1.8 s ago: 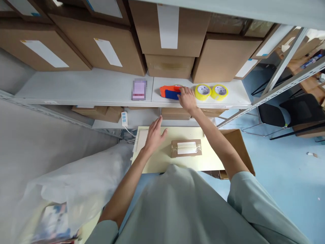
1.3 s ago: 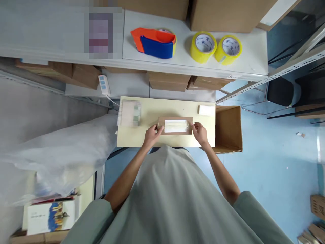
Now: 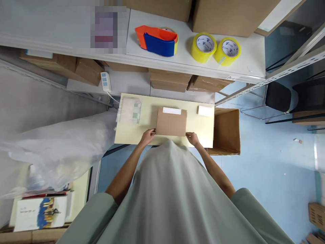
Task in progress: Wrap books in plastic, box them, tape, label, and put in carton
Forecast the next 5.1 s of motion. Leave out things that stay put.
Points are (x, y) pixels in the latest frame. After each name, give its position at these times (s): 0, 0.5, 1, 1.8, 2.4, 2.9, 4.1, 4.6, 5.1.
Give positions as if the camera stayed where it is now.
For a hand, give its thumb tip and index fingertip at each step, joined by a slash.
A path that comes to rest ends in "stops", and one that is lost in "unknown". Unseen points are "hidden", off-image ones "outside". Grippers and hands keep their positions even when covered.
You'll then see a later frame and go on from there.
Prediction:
small cardboard box with white labels: (171, 121) (171, 120) (172, 117) (172, 117) (182, 120) (182, 120) (182, 120) (171, 117) (170, 119)
plastic-wrapped book: (130, 110) (130, 110) (130, 110) (130, 110) (133, 112) (134, 112) (158, 112) (175, 101) (177, 117)
left hand: (155, 133)/(157, 131) (155, 115)/(155, 113) (157, 117)/(154, 118) (146, 115)/(146, 119) (125, 116)/(123, 111) (126, 118)/(126, 111) (149, 114)/(150, 110) (164, 107)/(164, 103) (166, 117)/(173, 113)
right hand: (185, 133)/(184, 134) (187, 117)/(185, 121) (186, 121)/(186, 129) (192, 118)/(194, 121) (129, 116)/(132, 114) (130, 111)/(136, 114) (162, 119)/(163, 114) (180, 118)/(183, 114) (181, 124)/(187, 113)

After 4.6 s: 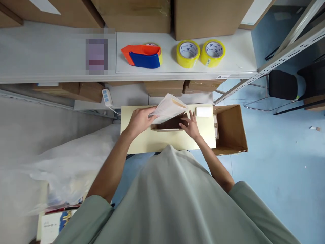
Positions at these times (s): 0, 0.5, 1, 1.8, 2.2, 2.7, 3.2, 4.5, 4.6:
small cardboard box with white labels: (170, 123) (171, 124) (170, 125) (169, 122) (170, 122) (171, 121) (170, 123) (170, 128) (169, 130)
plastic-wrapped book: (168, 108) (174, 122) (175, 124) (167, 121) (167, 121) (167, 121) hidden hidden hidden
left hand: (158, 116)/(158, 111) (164, 123)/(170, 119) (167, 126)/(172, 123) (162, 129)/(150, 117) (166, 130)/(156, 116) (160, 123)/(154, 109) (156, 124)/(158, 122) (154, 127)/(155, 127) (154, 129)/(155, 128)
right hand: (177, 123)/(180, 119) (180, 129)/(185, 117) (181, 130)/(185, 117) (182, 127)/(185, 119) (174, 133)/(178, 122) (184, 123)/(186, 112) (184, 123)/(182, 121) (181, 127)/(183, 127) (181, 129)/(182, 129)

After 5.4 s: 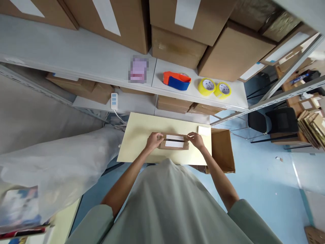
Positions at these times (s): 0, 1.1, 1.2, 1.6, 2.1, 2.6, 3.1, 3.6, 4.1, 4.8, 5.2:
orange and blue tape dispenser: (177, 81) (175, 97) (174, 108) (176, 124) (178, 128) (174, 132) (168, 142) (183, 147) (166, 139) (161, 140) (160, 141)
small cardboard box with white labels: (175, 141) (158, 141) (158, 141) (158, 141) (158, 141) (158, 141) (158, 141) (158, 141) (158, 141) (148, 140) (146, 141)
left hand: (162, 138)/(163, 137) (135, 111)/(140, 108) (135, 113)/(139, 108) (148, 128)/(151, 123) (152, 134)/(152, 130) (149, 136)/(151, 131) (152, 136)/(155, 138) (153, 138)/(154, 141) (160, 138)/(160, 141) (162, 144)/(159, 138) (167, 145)/(167, 135)
right hand: (187, 136)/(187, 136) (171, 106)/(178, 98) (170, 117)/(179, 107) (171, 135)/(178, 123) (172, 139)/(178, 127) (169, 143)/(175, 130) (166, 152)/(174, 137) (178, 149)/(190, 150) (162, 138)/(176, 139) (157, 139)/(170, 140) (156, 141)/(169, 140)

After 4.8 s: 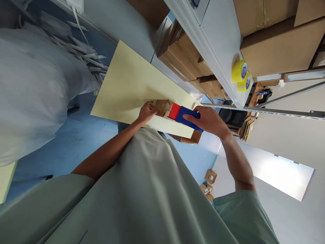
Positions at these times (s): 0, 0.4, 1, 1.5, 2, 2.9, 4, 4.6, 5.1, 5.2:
orange and blue tape dispenser: (184, 116) (183, 116) (194, 120) (193, 121) (187, 120) (192, 122) (189, 117) (181, 120) (173, 121) (173, 124)
small cardboard box with white labels: (165, 109) (168, 111) (176, 114) (182, 116) (184, 117) (178, 115) (170, 115) (159, 104) (156, 100) (156, 99)
left hand: (158, 111)/(155, 103) (168, 116)/(171, 105) (166, 114)/(169, 108) (161, 114)/(166, 106) (173, 117)/(167, 103) (176, 111)/(161, 98) (167, 112)/(158, 110) (147, 107)/(144, 105) (151, 115)/(152, 107) (162, 121)/(164, 116)
right hand: (183, 115)/(191, 118) (181, 116)/(190, 117) (191, 119)/(200, 121) (191, 120)/(196, 123) (187, 120)/(188, 119) (192, 122)/(193, 123) (189, 116)/(188, 121) (184, 120)/(175, 122) (174, 124)/(174, 120) (173, 127)/(175, 122)

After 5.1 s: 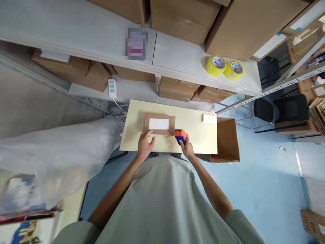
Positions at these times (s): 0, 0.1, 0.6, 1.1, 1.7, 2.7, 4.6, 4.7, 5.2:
orange and blue tape dispenser: (180, 137) (182, 139) (195, 145) (194, 150) (193, 141) (186, 138) (202, 138) (201, 132) (190, 128)
small cardboard box with white labels: (159, 124) (159, 123) (159, 123) (159, 123) (159, 123) (159, 123) (170, 119) stops
left hand: (153, 136)/(154, 130) (164, 138)/(165, 134) (189, 144)/(188, 140) (186, 148)/(185, 149) (169, 141)/(168, 141) (163, 134)/(162, 134) (172, 127)/(169, 127) (173, 127)/(170, 127) (169, 128)/(163, 114)
right hand: (180, 139)/(183, 135) (181, 142)/(185, 138) (196, 151)/(196, 145) (196, 154)/(196, 146) (193, 146)/(196, 139) (185, 142)/(190, 136) (202, 141)/(202, 138) (201, 136)/(201, 132) (192, 131)/(189, 128)

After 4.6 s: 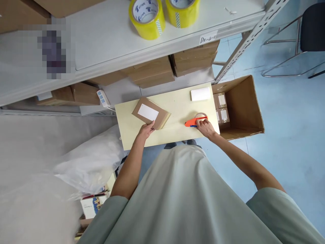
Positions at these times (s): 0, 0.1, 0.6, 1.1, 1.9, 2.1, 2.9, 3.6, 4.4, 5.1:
orange and blue tape dispenser: (196, 121) (192, 115) (177, 115) (164, 135) (176, 125) (172, 130) (181, 128) (182, 122) (155, 97) (78, 28)
small cardboard box with white labels: (150, 113) (151, 113) (152, 113) (151, 125) (149, 127) (149, 127) (149, 128) (149, 127) (146, 128) (124, 146)
left hand: (156, 120)/(155, 120) (157, 121)/(155, 121) (153, 123)/(143, 110) (165, 117)/(148, 112) (163, 128)/(153, 115) (163, 132)/(156, 117) (161, 141)/(165, 130) (160, 141)/(166, 132) (162, 141)/(166, 132) (81, 82)/(78, 62)
right hand: (196, 125)/(196, 121) (192, 120)/(194, 115) (179, 118)/(177, 115) (164, 138)/(162, 138) (179, 127)/(177, 126) (176, 132)/(174, 131) (185, 130)/(183, 128) (182, 127)/(183, 121) unknown

